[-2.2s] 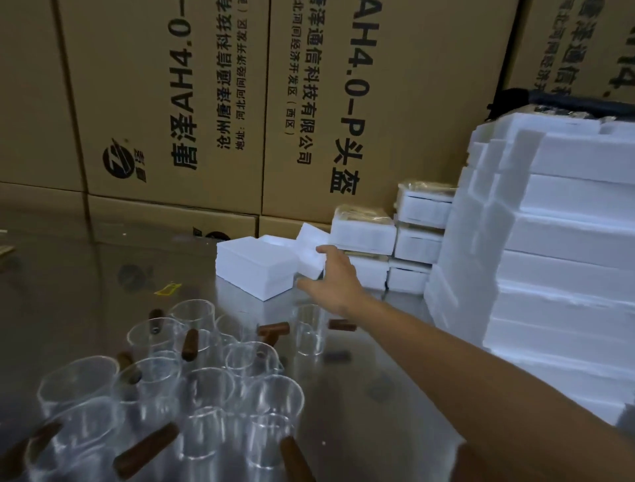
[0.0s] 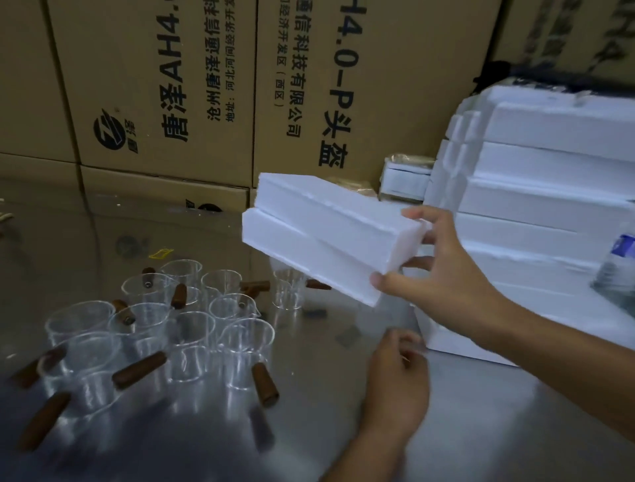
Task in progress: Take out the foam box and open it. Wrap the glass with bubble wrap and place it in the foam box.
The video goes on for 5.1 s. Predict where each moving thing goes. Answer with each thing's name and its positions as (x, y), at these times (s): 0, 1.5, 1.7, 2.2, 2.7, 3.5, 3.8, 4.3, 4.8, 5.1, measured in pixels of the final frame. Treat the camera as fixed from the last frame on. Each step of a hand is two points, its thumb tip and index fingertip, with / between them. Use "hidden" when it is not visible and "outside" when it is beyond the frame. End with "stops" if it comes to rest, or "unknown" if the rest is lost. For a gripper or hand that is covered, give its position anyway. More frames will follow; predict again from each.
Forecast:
white foam box lid: hidden (504, 340) (391, 338) (381, 376) (375, 371) (363, 374) stops
white foam box base: hidden (558, 447) (549, 434) (555, 433) stops
glass cup with wooden handle: (288, 286) (288, 286) (288, 286) (288, 286) (288, 286) (288, 286) (291, 287) (366, 256) (511, 336) (498, 347)

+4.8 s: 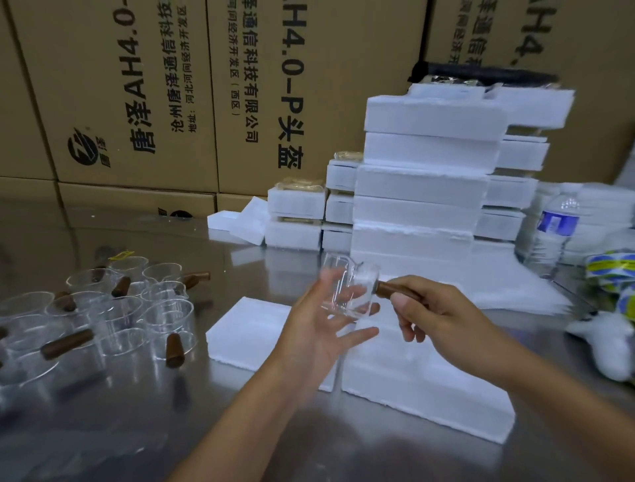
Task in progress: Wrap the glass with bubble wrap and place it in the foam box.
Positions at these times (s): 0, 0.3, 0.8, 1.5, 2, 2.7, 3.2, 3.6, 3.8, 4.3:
glass cup with wooden handle: (348, 286) (338, 295) (336, 291) (341, 291) (325, 287) (311, 276) (426, 284) (454, 269) (447, 269) (465, 261)
clear bubble wrap sheet: hidden hidden hidden (509, 278) (547, 212) (365, 343) (365, 343) (365, 343) (369, 340) (396, 331)
left hand: (332, 269)/(355, 271) (320, 279)/(349, 281) (317, 287)/(339, 277) (326, 285)/(346, 276) (305, 271)/(331, 271) (292, 261)/(319, 257) (432, 268)/(421, 268) (405, 322)/(396, 302) (401, 322)/(393, 314) (383, 293)/(392, 301)
right hand: (388, 294)/(372, 296) (461, 284)/(445, 278) (483, 301)/(479, 280) (477, 286)/(479, 290) (555, 225)/(549, 230) (393, 322)/(384, 294) (436, 302)/(423, 303) (466, 286)/(462, 297) (463, 289)/(456, 303) (480, 279)/(468, 278)

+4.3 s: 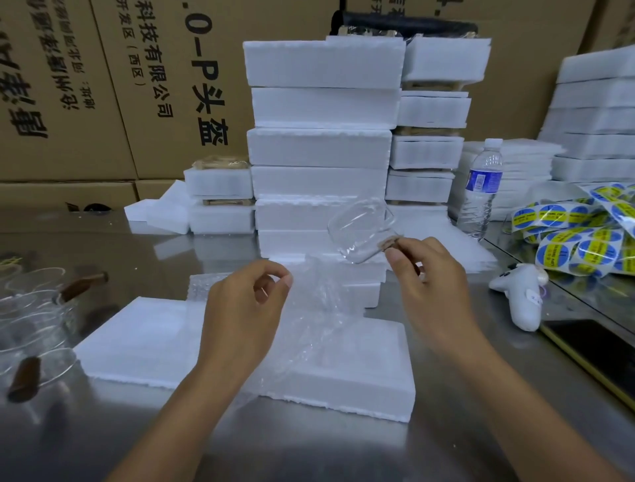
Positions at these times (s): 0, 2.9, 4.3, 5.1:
glass cup with wooden handle: (361, 230) (283, 287) (322, 311) (319, 318)
clear bubble wrap sheet: (283, 320) (328, 292) (342, 275) (336, 287)
left hand: (287, 275)/(293, 283) (284, 259)/(302, 251) (360, 337)/(330, 264) (367, 326)/(345, 265)
right hand: (388, 247)/(373, 248) (359, 249)/(340, 265) (377, 245)/(380, 250) (341, 273)/(338, 295)

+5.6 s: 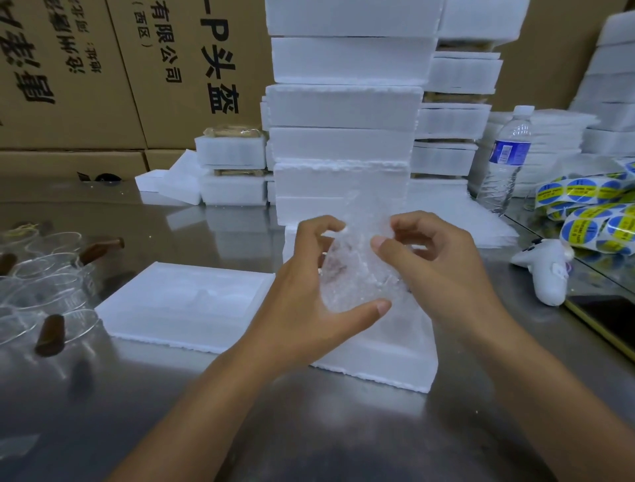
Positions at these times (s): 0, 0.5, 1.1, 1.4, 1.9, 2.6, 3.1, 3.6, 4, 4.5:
white foam box lid: (189, 306) (189, 306) (189, 306) (189, 306) (189, 306) (175, 306) (177, 258) (274, 177) (326, 244) (316, 275)
white foam box base: (359, 340) (359, 340) (359, 340) (359, 340) (359, 340) (359, 340) (326, 325) (315, 326) stops
glass cup with wooden handle: (355, 275) (336, 270) (300, 258) (302, 268) (313, 291) (303, 293) (303, 293) (303, 293) (303, 293) hidden
clear bubble wrap sheet: (361, 261) (339, 268) (320, 252) (320, 266) (325, 290) (318, 294) (318, 294) (318, 294) (318, 294) hidden
left hand: (398, 308)/(356, 222) (386, 298)/(359, 217) (344, 267)/(301, 262) (339, 273)/(317, 242) (319, 256)/(328, 243) (262, 275)/(251, 260) (210, 208)/(208, 193) (159, 164)/(198, 156) (246, 222)/(252, 196) (248, 242)/(260, 235)
right hand: (371, 238)/(378, 229) (382, 243)/(352, 279) (381, 225)/(369, 232) (370, 247)/(376, 258) (360, 275)/(366, 282) (407, 283)/(421, 284) (376, 283)/(389, 290) (407, 208)/(383, 216) (401, 225)/(391, 221) (382, 261)/(378, 269)

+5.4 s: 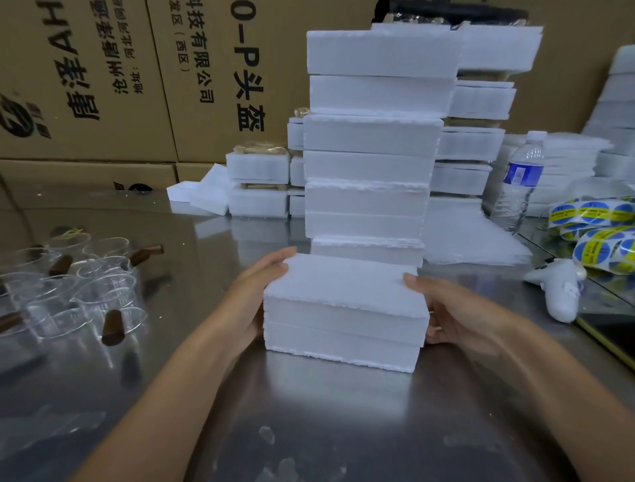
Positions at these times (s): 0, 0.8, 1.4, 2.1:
white foam box lid: (346, 295) (274, 287) (227, 255) (252, 227)
white foam box base: (342, 340) (279, 330) (235, 292) (259, 252)
left hand: (286, 265)/(300, 251) (266, 366)/(282, 295) (237, 285)/(241, 236) (251, 256)/(260, 212)
right hand: (401, 285)/(390, 296) (366, 296)/(355, 282) (361, 301)/(351, 295) (363, 306)/(349, 297)

